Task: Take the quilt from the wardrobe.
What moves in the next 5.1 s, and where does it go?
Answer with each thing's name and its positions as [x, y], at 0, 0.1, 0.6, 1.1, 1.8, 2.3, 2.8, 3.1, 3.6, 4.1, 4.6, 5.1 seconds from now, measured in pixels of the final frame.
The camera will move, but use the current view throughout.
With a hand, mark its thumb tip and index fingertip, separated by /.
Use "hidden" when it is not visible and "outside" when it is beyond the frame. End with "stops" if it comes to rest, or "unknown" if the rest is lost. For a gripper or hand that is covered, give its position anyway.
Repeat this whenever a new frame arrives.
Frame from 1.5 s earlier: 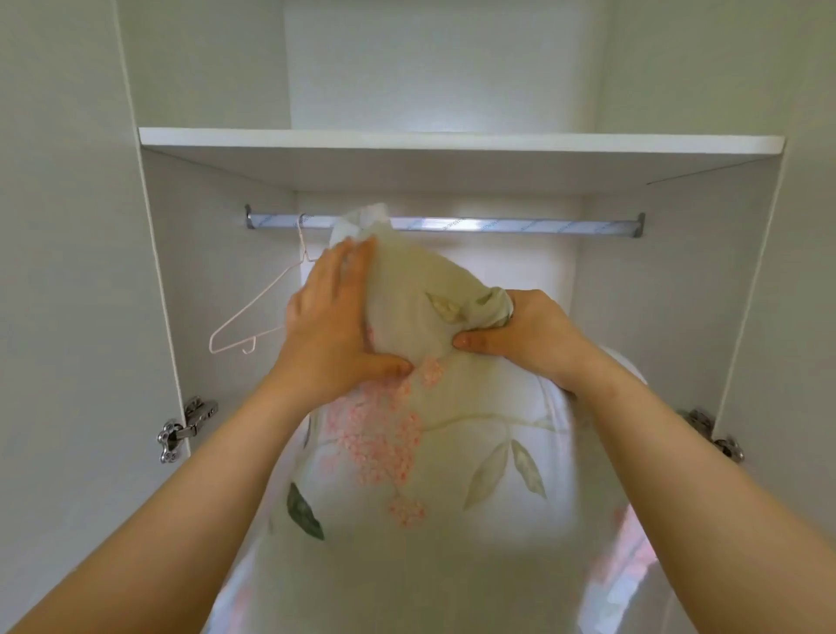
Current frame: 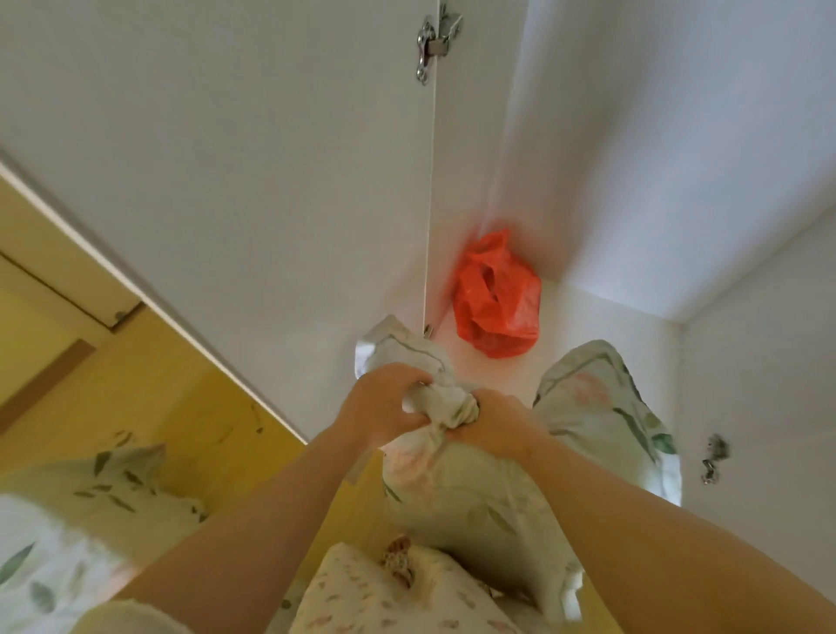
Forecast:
floral pillow-like quilt: [490, 490] [485, 501] [455, 514] [473, 535] [625, 590] [718, 582] [749, 515] [756, 500] [763, 490] [769, 489] [787, 533] outside
white wardrobe door with black knob: [248, 170] [248, 170] [248, 170] [263, 214] [454, 226] [619, 156] [713, 51] [701, 29] [667, 46] [676, 51] [679, 327] [679, 327]
left hand: [433, 416]/[433, 376] [414, 419]/[411, 384] [293, 424]/[256, 404] [288, 409]/[282, 423] [475, 440]/[469, 457] [620, 411]/[590, 334] [718, 338]/[751, 236] [735, 309]/[745, 211] [726, 283]/[741, 184] [706, 265]/[779, 186] [761, 462]/[764, 424] outside
right hand: [426, 432]/[470, 439] [432, 437]/[461, 434] [408, 438]/[430, 431] [429, 459]/[448, 451] [588, 500]/[596, 497] [693, 478]/[692, 474] [761, 417]/[751, 416] [793, 395]/[778, 399] [786, 378]/[779, 395] [770, 379]/[772, 394] [777, 458]/[775, 450] outside

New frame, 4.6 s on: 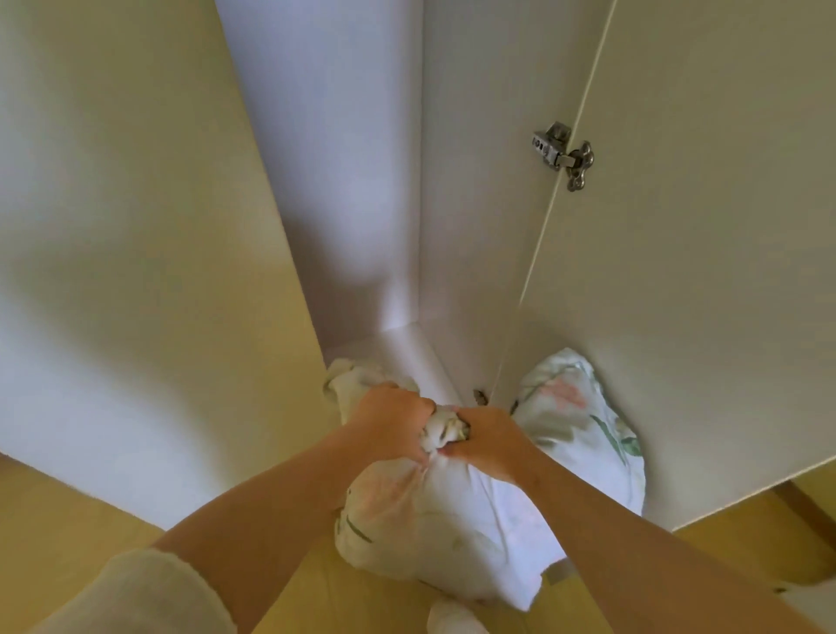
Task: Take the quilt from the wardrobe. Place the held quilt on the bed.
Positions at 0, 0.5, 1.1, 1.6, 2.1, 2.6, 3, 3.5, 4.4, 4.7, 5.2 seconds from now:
floral pillow-like quilt: [477, 497] [546, 571] outside outside outside [296, 521] [270, 418] [236, 253] [224, 193] [223, 216] [270, 385]
white wardrobe door with black knob: [699, 261] [699, 261] [752, 296] [725, 308] [542, 250] [509, 161] outside outside outside stops
left hand: [436, 455]/[426, 419] [537, 519]/[536, 498] [649, 591]/[648, 567] [601, 597]/[596, 561] [406, 543]/[393, 515] [298, 411]/[281, 388] [255, 270]/[192, 240] [142, 3]/outside outside outside [219, 266]/[188, 264]
right hand: [436, 448]/[436, 439] [584, 475]/[577, 510] [774, 487]/[791, 453] [718, 484]/[725, 494] [486, 475]/[488, 435] [357, 344]/[350, 299] [317, 117]/[314, 40] outside outside outside [254, 299]/[254, 225]

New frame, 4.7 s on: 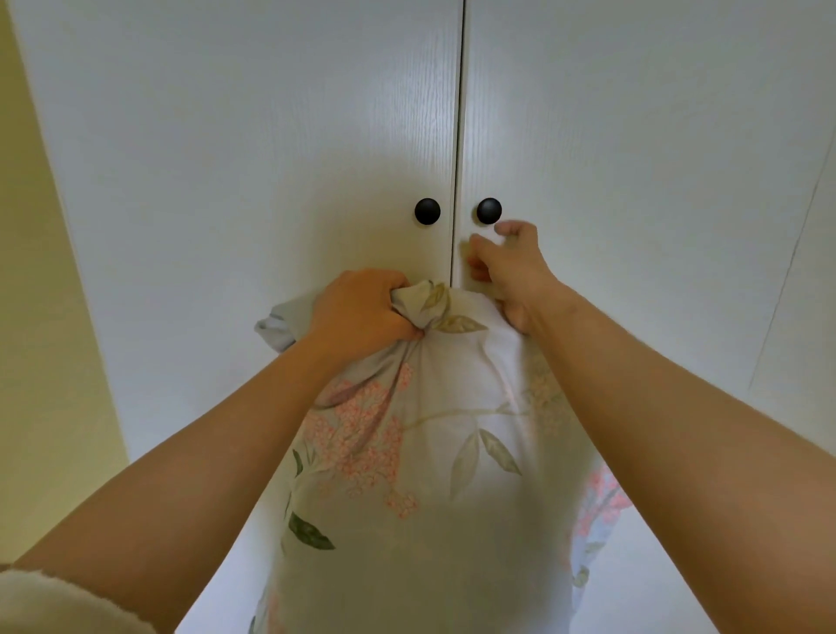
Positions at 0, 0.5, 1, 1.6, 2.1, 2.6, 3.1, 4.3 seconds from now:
floral pillow-like quilt: [431, 471] [418, 624] outside outside outside outside hidden hidden
left hand: [430, 325]/[408, 314] [412, 502]/[387, 490] outside outside outside unknown
right hand: [474, 236]/[491, 228] [423, 531]/[431, 460] outside outside outside unknown

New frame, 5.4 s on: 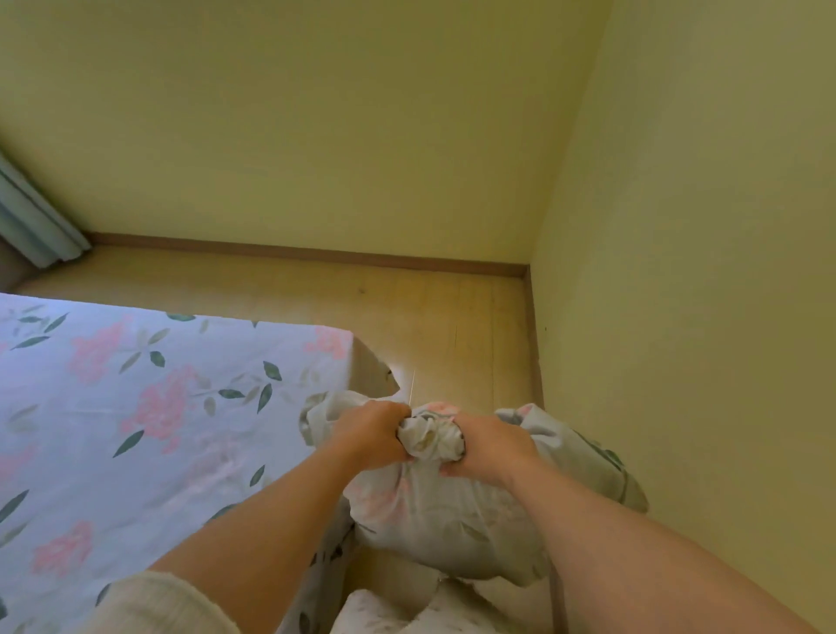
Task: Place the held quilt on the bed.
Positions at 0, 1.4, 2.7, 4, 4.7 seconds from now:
floral pillow-like quilt: [464, 503] [413, 188] [183, 121] outside outside
left hand: [414, 445]/[402, 435] [385, 174]/[377, 167] [135, 114]/[133, 107] outside outside
right hand: [436, 465]/[443, 424] [401, 176]/[399, 171] [160, 114]/[157, 116] outside outside

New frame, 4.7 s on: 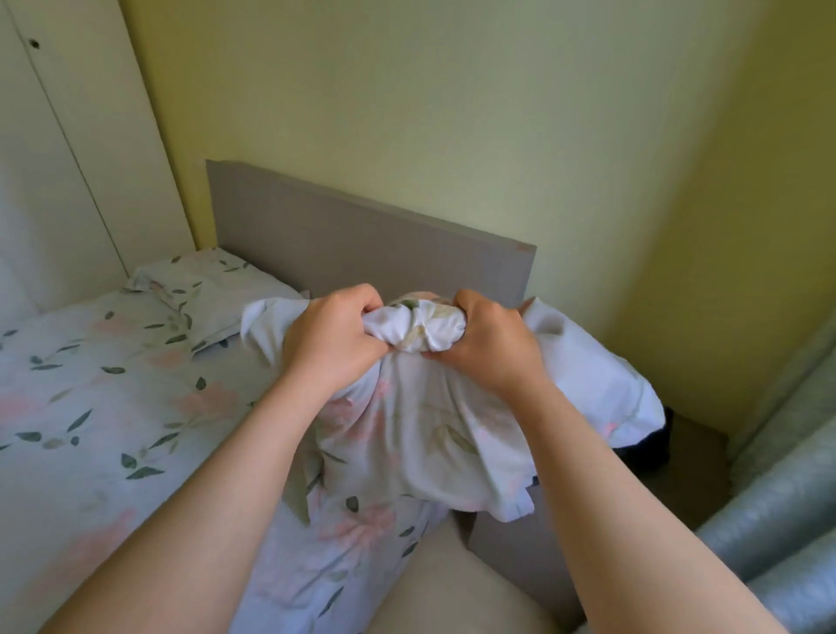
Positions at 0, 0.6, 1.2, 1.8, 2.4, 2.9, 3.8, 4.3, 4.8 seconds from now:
floral pillow-like quilt: [451, 418] [372, 398] [374, 365] [352, 357] [353, 390] [372, 401] [355, 390] [319, 340] [330, 334]
left hand: [383, 328]/[370, 331] [330, 350]/[304, 313] [315, 329]/[313, 325] [332, 313]/[322, 318] [338, 388]/[341, 345] [355, 394]/[351, 376] [306, 361]/[307, 360] [280, 288]/[288, 286] [317, 312]/[319, 311]
right hand: [411, 333]/[458, 325] [356, 353]/[376, 340] [363, 302]/[383, 299] [388, 313]/[406, 286] [409, 364]/[395, 349] [378, 388]/[382, 358] [380, 354]/[378, 352] [339, 322]/[345, 323] [352, 326]/[358, 330]

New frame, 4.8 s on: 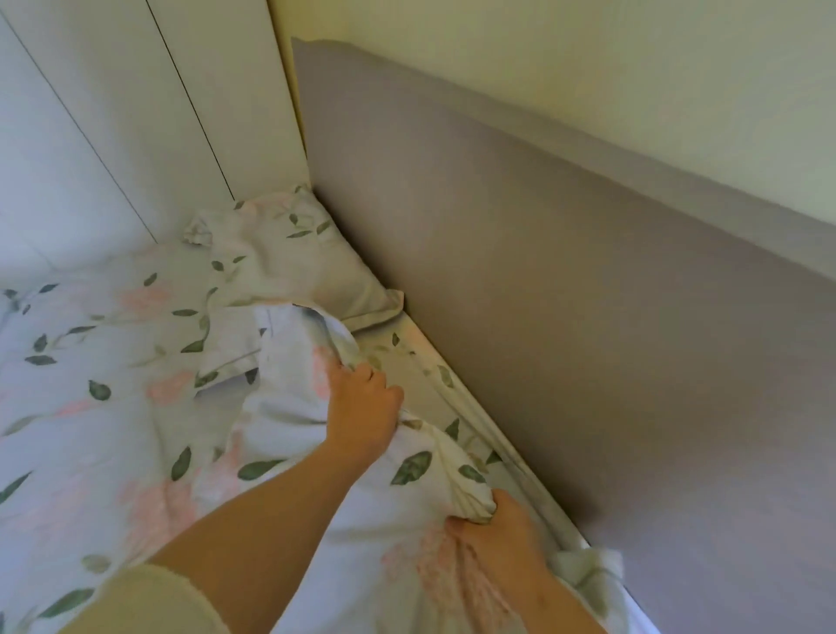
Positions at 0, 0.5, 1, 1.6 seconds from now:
floral pillow-like quilt: [385, 510] [426, 494] [426, 537] [372, 571]
left hand: [372, 427]/[376, 425] [451, 434]/[428, 392] [369, 517]/[293, 552] [333, 603]/[278, 579]
right hand: [443, 507]/[460, 497] [498, 494]/[532, 462] outside outside

